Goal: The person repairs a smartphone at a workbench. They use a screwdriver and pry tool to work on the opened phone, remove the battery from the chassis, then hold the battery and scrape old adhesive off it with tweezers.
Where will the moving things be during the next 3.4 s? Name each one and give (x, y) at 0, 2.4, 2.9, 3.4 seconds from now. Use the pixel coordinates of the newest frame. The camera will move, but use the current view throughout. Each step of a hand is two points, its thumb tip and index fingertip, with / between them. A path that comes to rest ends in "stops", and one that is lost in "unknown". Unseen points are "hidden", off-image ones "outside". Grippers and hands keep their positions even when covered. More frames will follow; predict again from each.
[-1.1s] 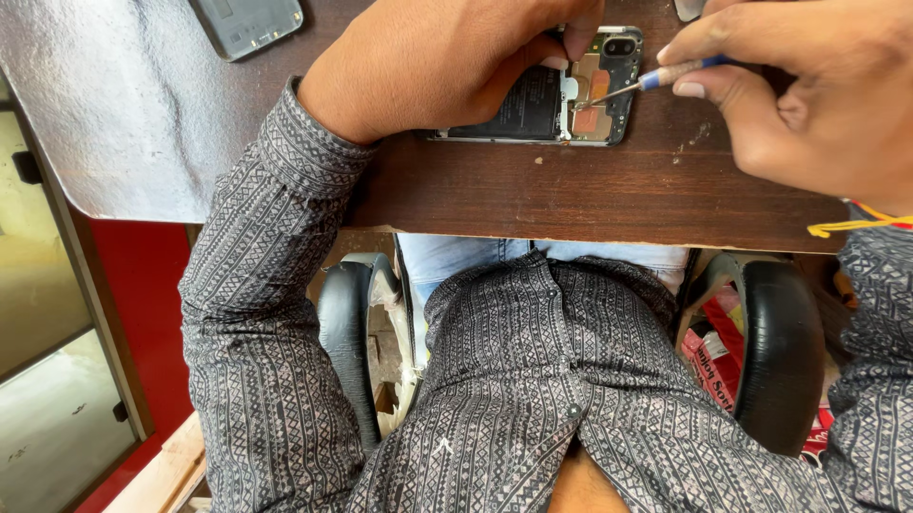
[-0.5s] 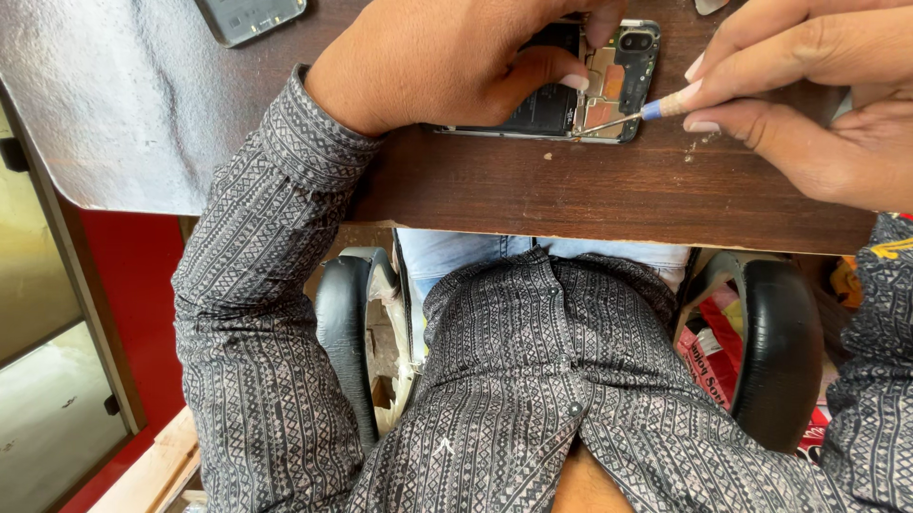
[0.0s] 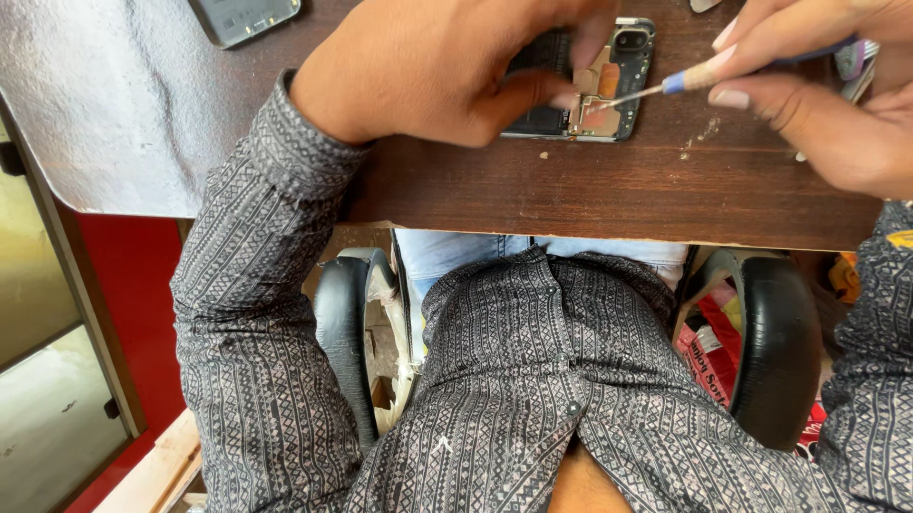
opened smartphone: (549, 86) (667, 109) stops
blue-handled screwdriver: (713, 73) outside outside outside
right hand: (752, 74)/(748, 59) outside outside outside

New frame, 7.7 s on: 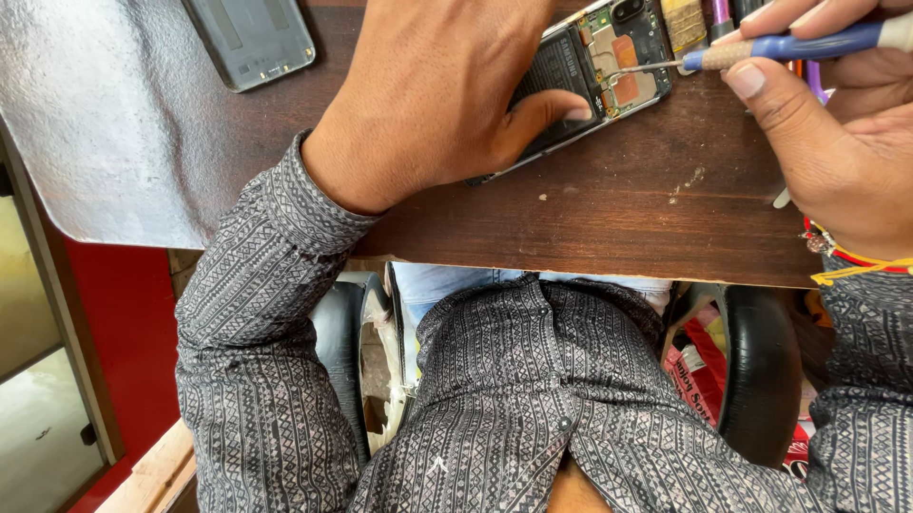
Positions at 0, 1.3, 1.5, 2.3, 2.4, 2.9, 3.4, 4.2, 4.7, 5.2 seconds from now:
opened smartphone: hidden hidden (560, 62) (544, 49) (543, 50) (576, 38) (587, 50) (541, 67) (531, 122) (532, 152)
blue-handled screwdriver: (763, 50) (743, 38) (733, 29) (704, 9) (711, 8) (770, 25) (759, 39) (764, 0) (752, 4) (736, 76)
right hand: (758, 86)/(795, 59) (745, 70)/(774, 58) (731, 58)/(759, 48) (706, 25)/(722, 9) (715, 24)/(732, 5) (779, 61)/(809, 25) (752, 66)/(775, 17) (754, 20)/outside (751, 35)/(747, 29) (721, 91)/(779, 65)

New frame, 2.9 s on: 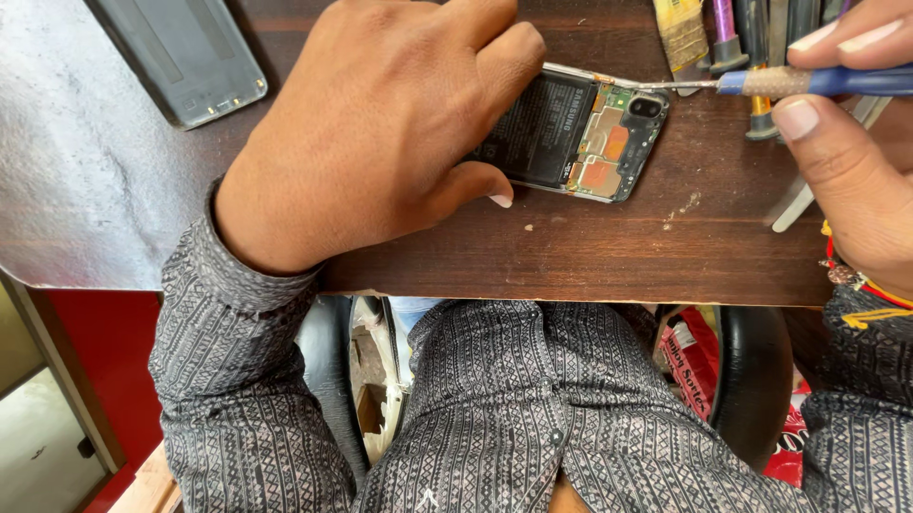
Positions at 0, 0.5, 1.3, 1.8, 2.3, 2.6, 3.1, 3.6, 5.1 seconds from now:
opened smartphone: (559, 128) (573, 138) (515, 201) (505, 277) (506, 327) (519, 315) (497, 350) (517, 324) (492, 322)
blue-handled screwdriver: (792, 81) (781, 112) (797, 98) (779, 92) (763, 218) (880, 269) (723, 416) (702, 323) (665, 227)
left hand: (501, 193)/(499, 74) (515, 195)/(524, 81) (461, 276)/(469, 87) (458, 337)/(425, 184) (470, 367)/(465, 237) (493, 366)/(452, 247) (468, 399)/(449, 294) (471, 375)/(473, 254) (475, 383)/(472, 193)
right hand: (802, 123)/(841, 87) (771, 139)/(803, 91) (783, 120)/(879, 53) (777, 128)/(771, 117) (742, 226)/(822, 220) (811, 276)/outside (675, 388)/outside (658, 319)/(853, 323) (615, 235)/(778, 129)

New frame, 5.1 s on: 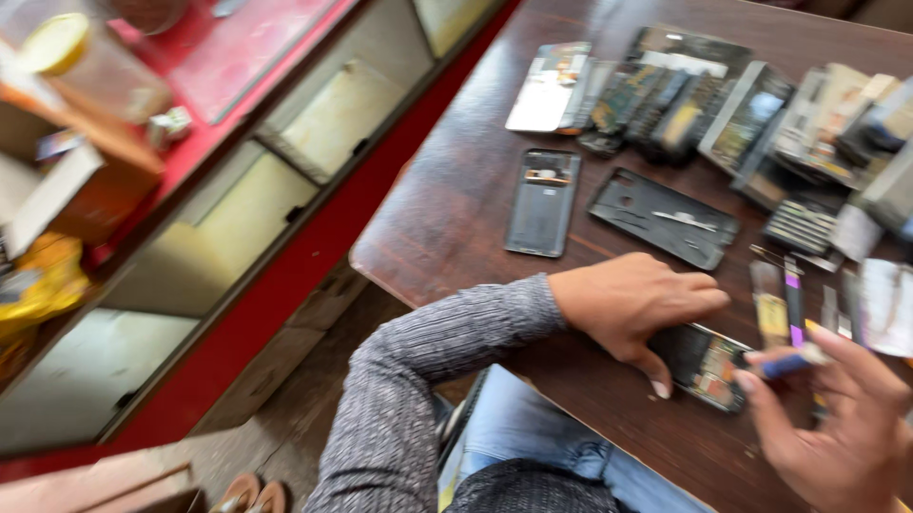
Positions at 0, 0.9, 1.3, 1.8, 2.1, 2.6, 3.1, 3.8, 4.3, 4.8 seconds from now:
blue-handled screwdriver: (778, 366) (799, 395) (826, 396) (810, 388) (809, 384) (809, 382) (813, 381) (805, 377) (817, 380) (807, 425)
left hand: (658, 399)/(714, 303) (673, 414)/(703, 319) (671, 415)/(699, 318) (672, 407)/(701, 310) (670, 405)/(701, 310) (669, 402)/(705, 306) (670, 402)/(703, 305) (670, 399)/(691, 311) (670, 393)/(685, 311) (675, 390)/(687, 310)
right hand: (749, 372)/(825, 331) (768, 393)/(859, 359) (787, 389)/(877, 378) (783, 379)/(860, 372) (786, 378)/(857, 371) (789, 375)/(857, 371) (790, 376)/(855, 372) (785, 367)/(844, 366) (793, 373)/(855, 368) (780, 408)/(811, 404)

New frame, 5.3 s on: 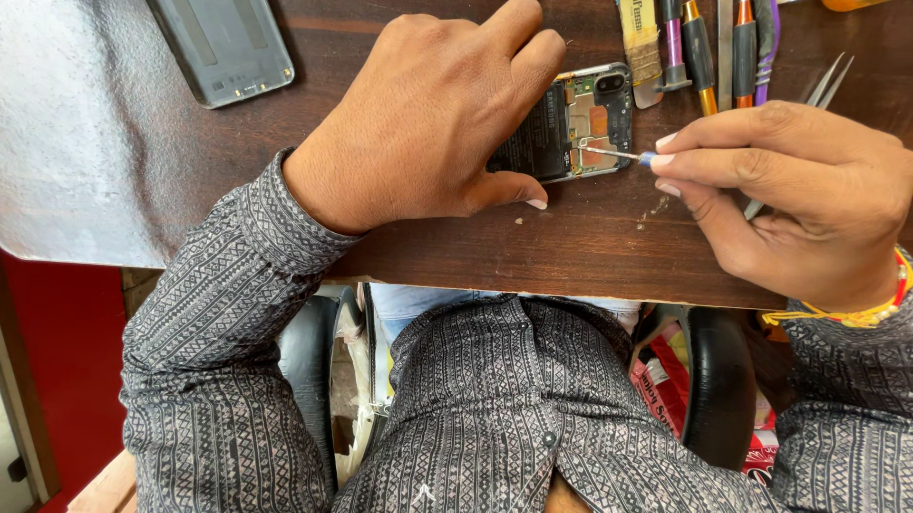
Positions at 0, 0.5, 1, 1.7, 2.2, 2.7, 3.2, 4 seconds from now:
opened smartphone: (545, 130) (540, 128) (540, 121) (542, 139) (544, 159) (545, 168) (535, 190) (533, 171)
blue-handled screwdriver: (671, 161) (642, 160) (628, 165) (712, 163) (691, 155) stops
metal tweezers: (809, 111) (809, 111) (809, 111) (809, 111) (809, 111) (777, 178) (834, 156) (645, 178)
left hand: (535, 203)/(524, 69) (532, 203)/(521, 72) (530, 196)/(516, 74) (527, 210)/(510, 93) (528, 227)/(498, 123) (535, 237)/(506, 129) (529, 250)/(510, 144) (523, 226)/(526, 115)
right hand: (664, 167)/(668, 156) (668, 166)/(639, 155) (657, 189)/(610, 152) (718, 157)/(723, 154) (858, 128)/(856, 102) (792, 148)/(834, 160) (846, 140)/(875, 148) (666, 196)/(611, 168)

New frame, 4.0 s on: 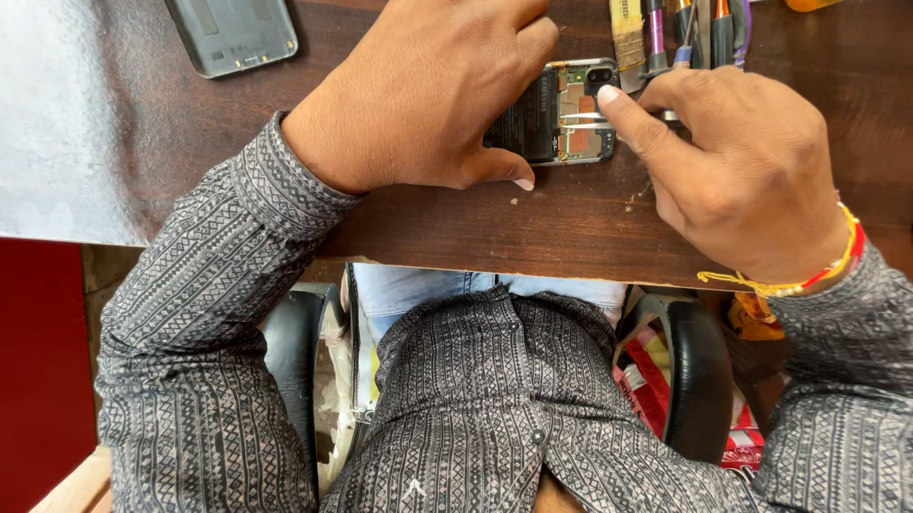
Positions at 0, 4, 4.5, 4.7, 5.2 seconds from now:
opened smartphone: (531, 115) hidden hidden hidden (548, 94)
right hand: (662, 135)/(610, 99) (660, 122)/(616, 105) (649, 113)/(619, 97) (660, 126)/(617, 92) (657, 118)/(616, 85)

